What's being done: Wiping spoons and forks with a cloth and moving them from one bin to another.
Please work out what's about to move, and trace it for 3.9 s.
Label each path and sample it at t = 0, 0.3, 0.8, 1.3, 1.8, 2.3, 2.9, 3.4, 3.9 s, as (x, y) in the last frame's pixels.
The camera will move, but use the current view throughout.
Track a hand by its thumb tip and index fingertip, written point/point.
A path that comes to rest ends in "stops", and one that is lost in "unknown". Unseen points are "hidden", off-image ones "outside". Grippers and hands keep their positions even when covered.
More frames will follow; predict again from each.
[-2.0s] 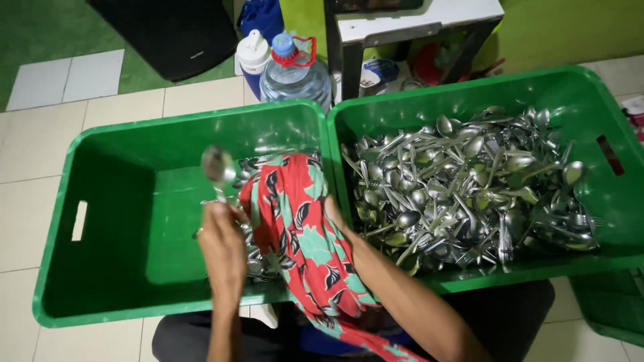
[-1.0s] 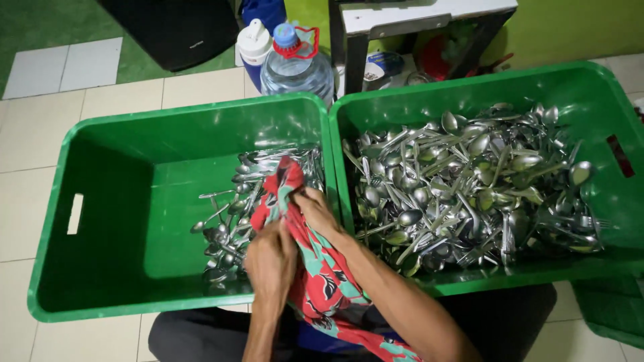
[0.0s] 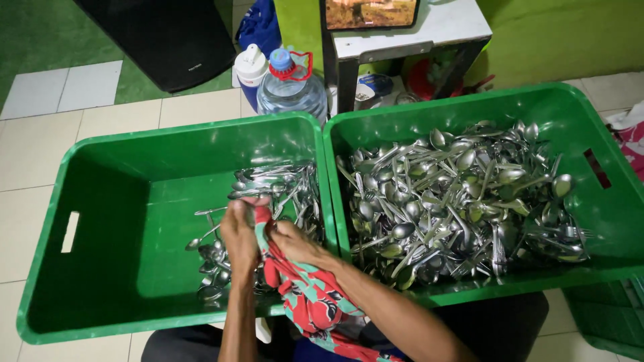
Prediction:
steel spoon: (252, 202) (230, 213) (230, 201) (237, 210) (244, 218) (254, 235) hidden hidden hidden
left hand: (241, 200)/(262, 199) (209, 202)/(225, 197) (233, 198)/(254, 204) (247, 237)/(257, 226) (245, 245)/(251, 240) (267, 251)/(264, 240) (267, 217)/(275, 204) (245, 205)/(261, 197) (242, 198)/(256, 207)
right hand: (265, 234)/(265, 241) (259, 244)/(261, 257) (265, 234)/(263, 246) (264, 225)/(265, 217) (281, 203)/(283, 196) (274, 206)/(268, 200) (280, 218)/(276, 229) (267, 231)/(269, 236) (253, 242)/(260, 235)

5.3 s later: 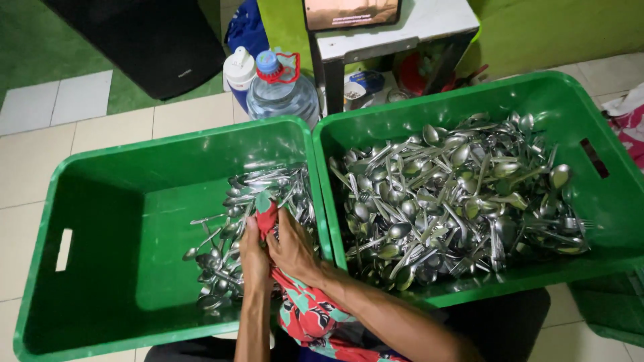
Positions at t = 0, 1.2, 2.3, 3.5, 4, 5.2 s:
red and mint floral cloth: (307, 300) (304, 310) (293, 323) (295, 268) (315, 277) (317, 287)
steel spoon: hidden hidden hidden (228, 217) (243, 214) hidden
left hand: (246, 212)/(263, 204) (160, 217)/(165, 208) (290, 220)/(287, 220) (232, 249)/(234, 240) (245, 238)/(256, 238) (260, 243)/(268, 249)
right hand: (265, 232)/(270, 216) (249, 266)/(253, 271) (266, 306)/(273, 306) (304, 198)/(280, 208) (286, 196)/(288, 181) (269, 210)/(265, 204)

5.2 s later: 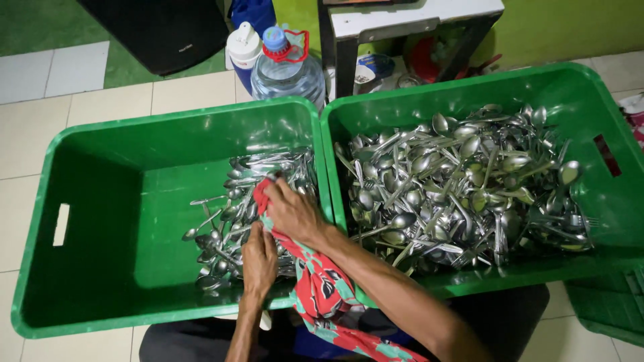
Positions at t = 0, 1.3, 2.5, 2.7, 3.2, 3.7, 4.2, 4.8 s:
red and mint floral cloth: (320, 277) (315, 270) (309, 281) (309, 284) (316, 292) (315, 294) (307, 282) (310, 289)
steel spoon: hidden hidden hidden (240, 208) (227, 228) (242, 213) (257, 197) hidden
left hand: (264, 230)/(272, 236) (278, 239)/(285, 250) (247, 192)/(269, 190) (229, 185)/(246, 190) (183, 192)/(203, 180) (235, 187)/(248, 173) (237, 182)/(256, 174) (207, 193)/(219, 189)
right hand: (274, 197)/(270, 189) (283, 191)/(282, 179) (258, 223)/(267, 237) (259, 230)/(268, 246) (259, 235)/(264, 249) (264, 229)/(253, 220) (272, 222)/(270, 213) (266, 237)/(269, 240)

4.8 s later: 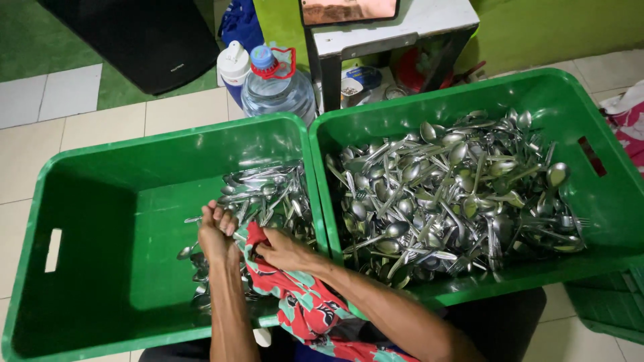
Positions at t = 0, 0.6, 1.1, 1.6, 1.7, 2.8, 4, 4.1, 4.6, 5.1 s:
red and mint floral cloth: (305, 300) (306, 302) (308, 296) (306, 288) (305, 288) (311, 301) (310, 285) (309, 286) (305, 292) (309, 300)
steel spoon: hidden hidden hidden hidden hidden (265, 206) hidden hidden (248, 210) (228, 217)
left hand: (200, 208)/(212, 203) (236, 194)/(256, 182) (229, 202)/(251, 190) (259, 195)/(276, 187) (246, 195)/(266, 195) (244, 189)/(276, 180) (261, 202)/(273, 182) (257, 201)/(276, 190) (238, 199)/(254, 202) (212, 208)/(234, 201)
right hand: (259, 249)/(262, 252) (261, 222)/(253, 216) (262, 235)/(262, 227) (274, 220)/(275, 220) (267, 226)/(265, 229) (266, 226)/(261, 218) (283, 214)/(273, 206) (282, 214)/(274, 211) (264, 238)/(263, 243) (267, 247)/(268, 251)

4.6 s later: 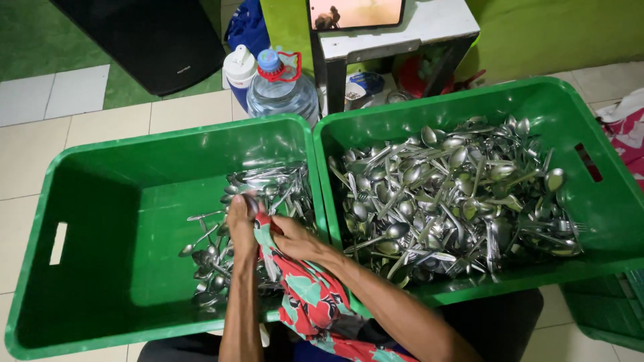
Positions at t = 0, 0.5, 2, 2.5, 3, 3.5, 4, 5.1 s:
red and mint floral cloth: (307, 290) (311, 298) (314, 287) (308, 289) (313, 310) (307, 294) (310, 304) (305, 274)
steel spoon: (253, 207) (232, 214) (251, 227) (239, 216) (228, 228) (218, 239) hidden hidden
left hand: (243, 197)/(258, 200) (217, 205)/(238, 199) (266, 231)/(265, 222) (229, 200)/(253, 203) (236, 214)/(242, 222) (165, 217)/(182, 216) (266, 188)/(273, 175) (264, 263)/(270, 258)
right hand: (267, 236)/(267, 240) (270, 245)/(272, 248) (280, 215)/(279, 220) (262, 241)/(273, 249) (266, 248)/(269, 242) (256, 251)/(269, 259) (264, 246)/(270, 257) (274, 226)/(272, 214)

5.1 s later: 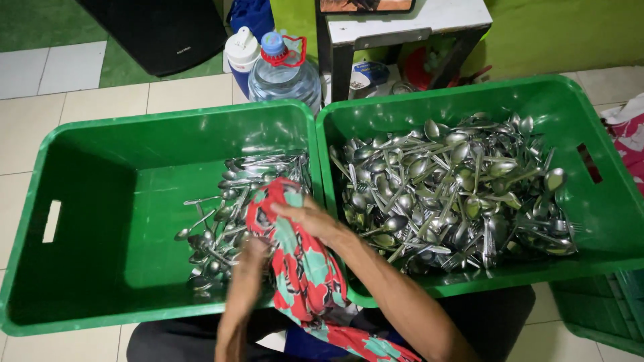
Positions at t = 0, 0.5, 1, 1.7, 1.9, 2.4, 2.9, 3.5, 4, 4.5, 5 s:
red and mint floral cloth: (302, 261) (330, 261) (331, 252) (319, 251) (320, 249) (322, 260) (328, 270) (322, 270) stops
steel spoon: hidden hidden hidden hidden hidden hidden (245, 198) (246, 192) (252, 192) (256, 192) (258, 191)
left hand: (262, 249)/(267, 244) (357, 330)/(361, 305) (267, 231)/(268, 233) (265, 194)/(263, 192) (265, 197)/(263, 196) (249, 193)/(250, 188) (236, 214)/(235, 212) (247, 216)/(255, 220) (249, 219)/(259, 220) stops
right hand: (273, 212)/(271, 201) (291, 214)/(284, 197) (280, 179)/(285, 179) (278, 184)/(291, 196) (279, 185)/(292, 198) (284, 180)/(290, 200) (284, 180)/(290, 191) (284, 186)/(290, 194) (284, 189)/(283, 184) (282, 190)/(279, 187) (281, 190)/(280, 191)

